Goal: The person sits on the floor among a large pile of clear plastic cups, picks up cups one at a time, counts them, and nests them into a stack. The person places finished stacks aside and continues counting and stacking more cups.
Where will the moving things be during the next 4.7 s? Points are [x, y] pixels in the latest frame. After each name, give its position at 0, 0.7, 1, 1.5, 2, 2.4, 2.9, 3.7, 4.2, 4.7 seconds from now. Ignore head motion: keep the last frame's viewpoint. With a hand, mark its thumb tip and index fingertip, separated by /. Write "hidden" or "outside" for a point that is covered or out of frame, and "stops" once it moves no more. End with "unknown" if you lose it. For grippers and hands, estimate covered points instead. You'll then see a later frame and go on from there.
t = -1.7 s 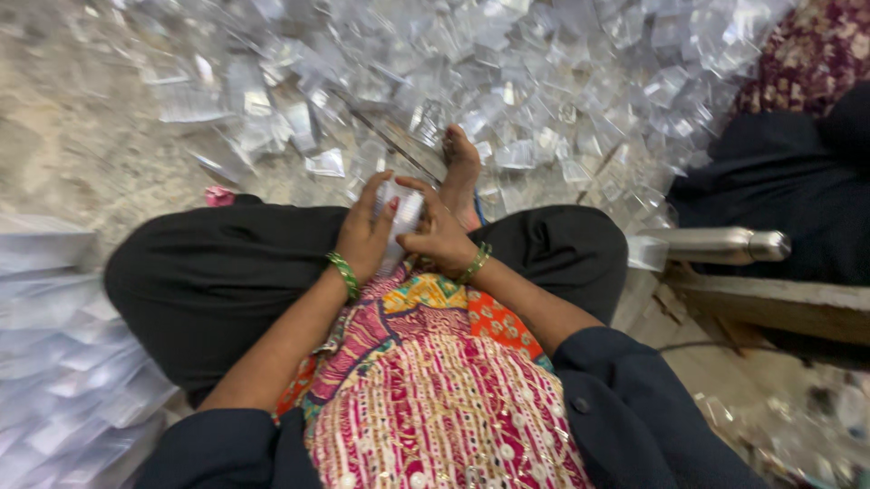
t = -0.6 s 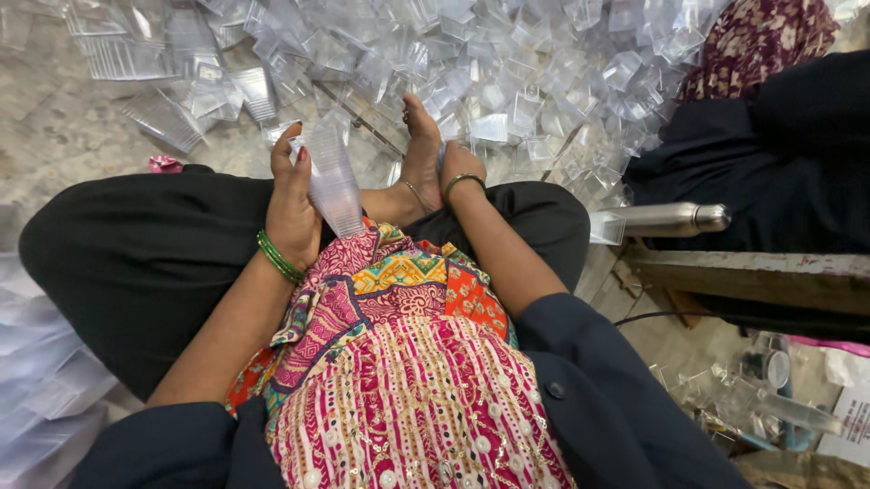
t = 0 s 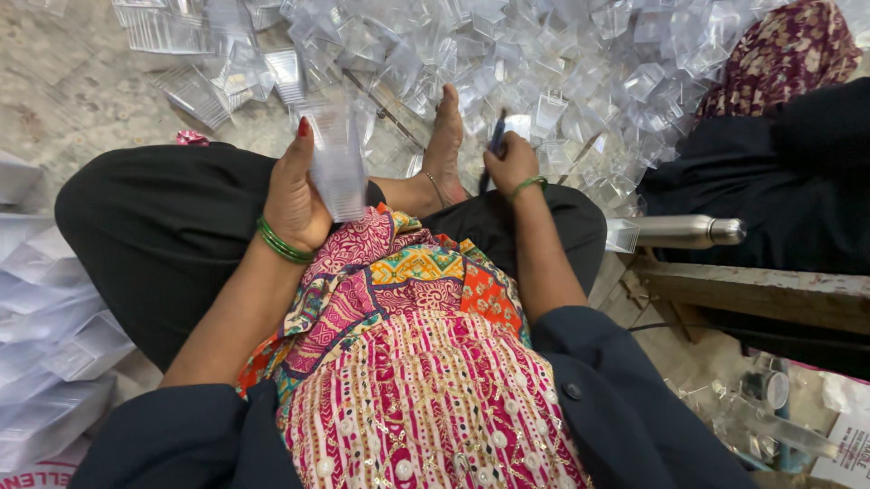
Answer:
stack of clear plastic cups: [336, 163] [317, 138] [327, 143] [324, 145] [322, 144] [328, 150] [325, 149] [324, 148] [326, 148] [333, 152]
blue-handled knife: [493, 149] [398, 176] [384, 168] [374, 161] [365, 176] [385, 170] [375, 171] [373, 170] [378, 169] [381, 166]
left hand: [300, 129]/[332, 121] [270, 113]/[289, 81] [263, 111]/[294, 85] [260, 115]/[288, 97] [256, 117]/[280, 99] [273, 125]/[287, 101] [270, 130]/[283, 108] [271, 131]/[281, 108] [276, 127]/[286, 107] [277, 123]/[292, 107]
right hand: [483, 151]/[493, 143] [404, 187]/[386, 178] [397, 169]/[386, 173] [382, 166]/[387, 164] [379, 180]/[382, 177] [353, 208]/[389, 194] [339, 190]/[382, 198] [338, 187]/[382, 199] stops

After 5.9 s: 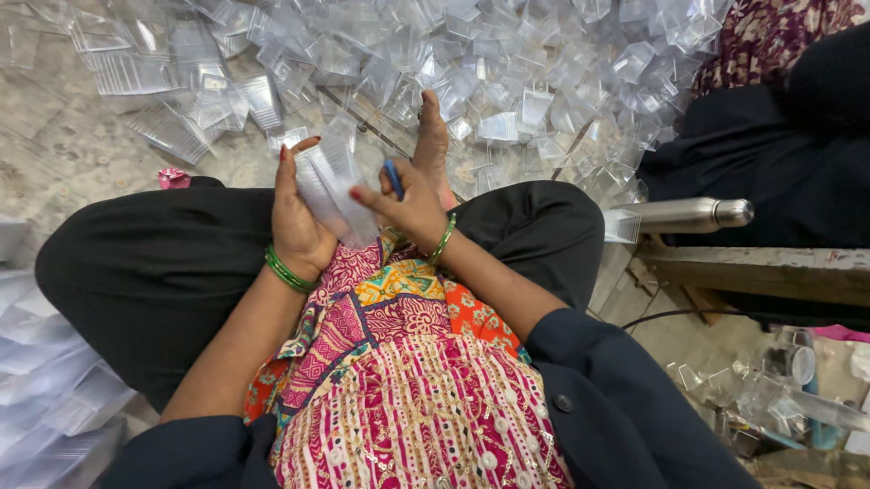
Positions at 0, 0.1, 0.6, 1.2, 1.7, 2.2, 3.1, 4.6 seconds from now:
stack of clear plastic cups: [336, 192] [338, 196] [348, 204] [337, 196] [338, 193] [338, 193] [338, 193] [382, 174]
blue-handled knife: [393, 177] [387, 179] [399, 167] [381, 185] [379, 185] [371, 189] [376, 190] [401, 244]
left hand: [280, 151]/[314, 142] [284, 152]/[320, 144] [302, 157]/[337, 150] [291, 159]/[321, 143] [297, 165]/[327, 150] [298, 167]/[326, 150] [297, 164]/[324, 150] [341, 169]/[337, 140]
right hand: [359, 191]/[389, 194] [355, 195]/[385, 196] [366, 181]/[389, 183] [352, 204]/[386, 200] [343, 213]/[384, 197] [339, 211]/[380, 204] [344, 212]/[382, 198] [399, 160]/[428, 92]

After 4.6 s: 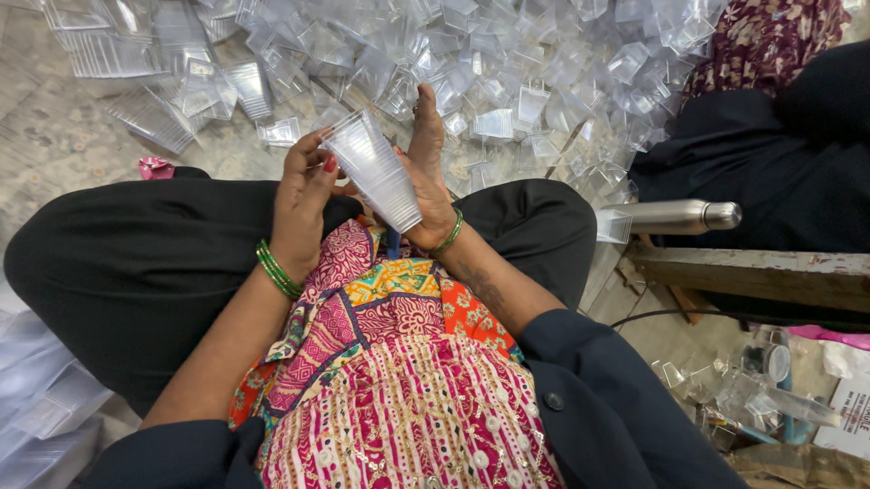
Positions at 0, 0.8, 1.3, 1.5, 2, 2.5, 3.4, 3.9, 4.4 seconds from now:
stack of clear plastic cups: [374, 170] [367, 170] [342, 182] [352, 190] [367, 202] [368, 203] [368, 204] [367, 205] [365, 214]
blue-handled knife: [393, 242] [387, 243] [397, 191] [427, 166] [418, 178] [418, 180] [424, 175] [421, 181] [459, 153]
left hand: [331, 164]/[328, 134] [367, 192]/[321, 125] [326, 164]/[336, 146] [352, 177]/[338, 143] [383, 205]/[356, 166] [381, 208]/[356, 168] [380, 208]/[359, 173] stops
right hand: [392, 156]/[422, 87] [385, 153]/[385, 109] [374, 173]/[375, 145] [397, 158]/[399, 133] [393, 186]/[388, 187] [392, 189]/[386, 190] [401, 185]/[393, 188] [400, 186]/[393, 188] [433, 152]/[431, 153]

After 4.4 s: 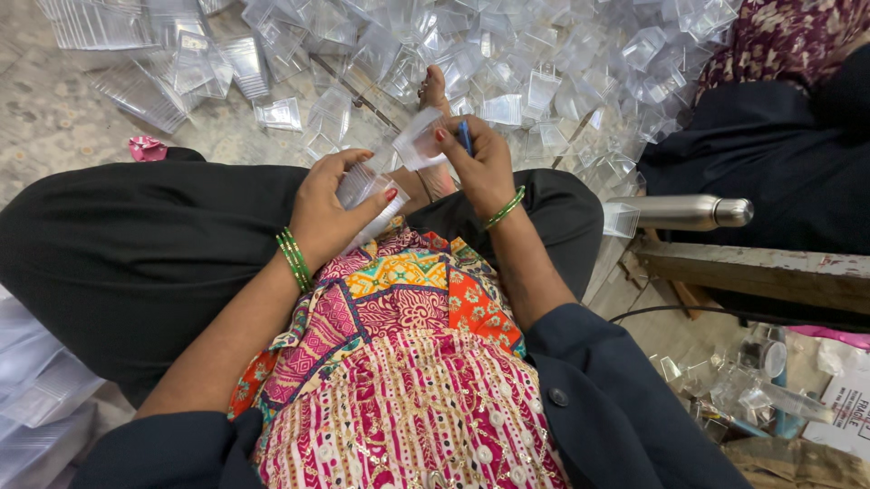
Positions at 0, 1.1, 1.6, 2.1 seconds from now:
stack of clear plastic cups: [367, 201] [376, 225] stops
blue-handled knife: [465, 139] [438, 164] [443, 185] [435, 176]
left hand: [386, 196]/[365, 156] [397, 216]/[393, 185] stops
right hand: [438, 137]/[436, 138] [416, 173]/[407, 175] [418, 181]/[416, 184] [417, 197]/[419, 192]

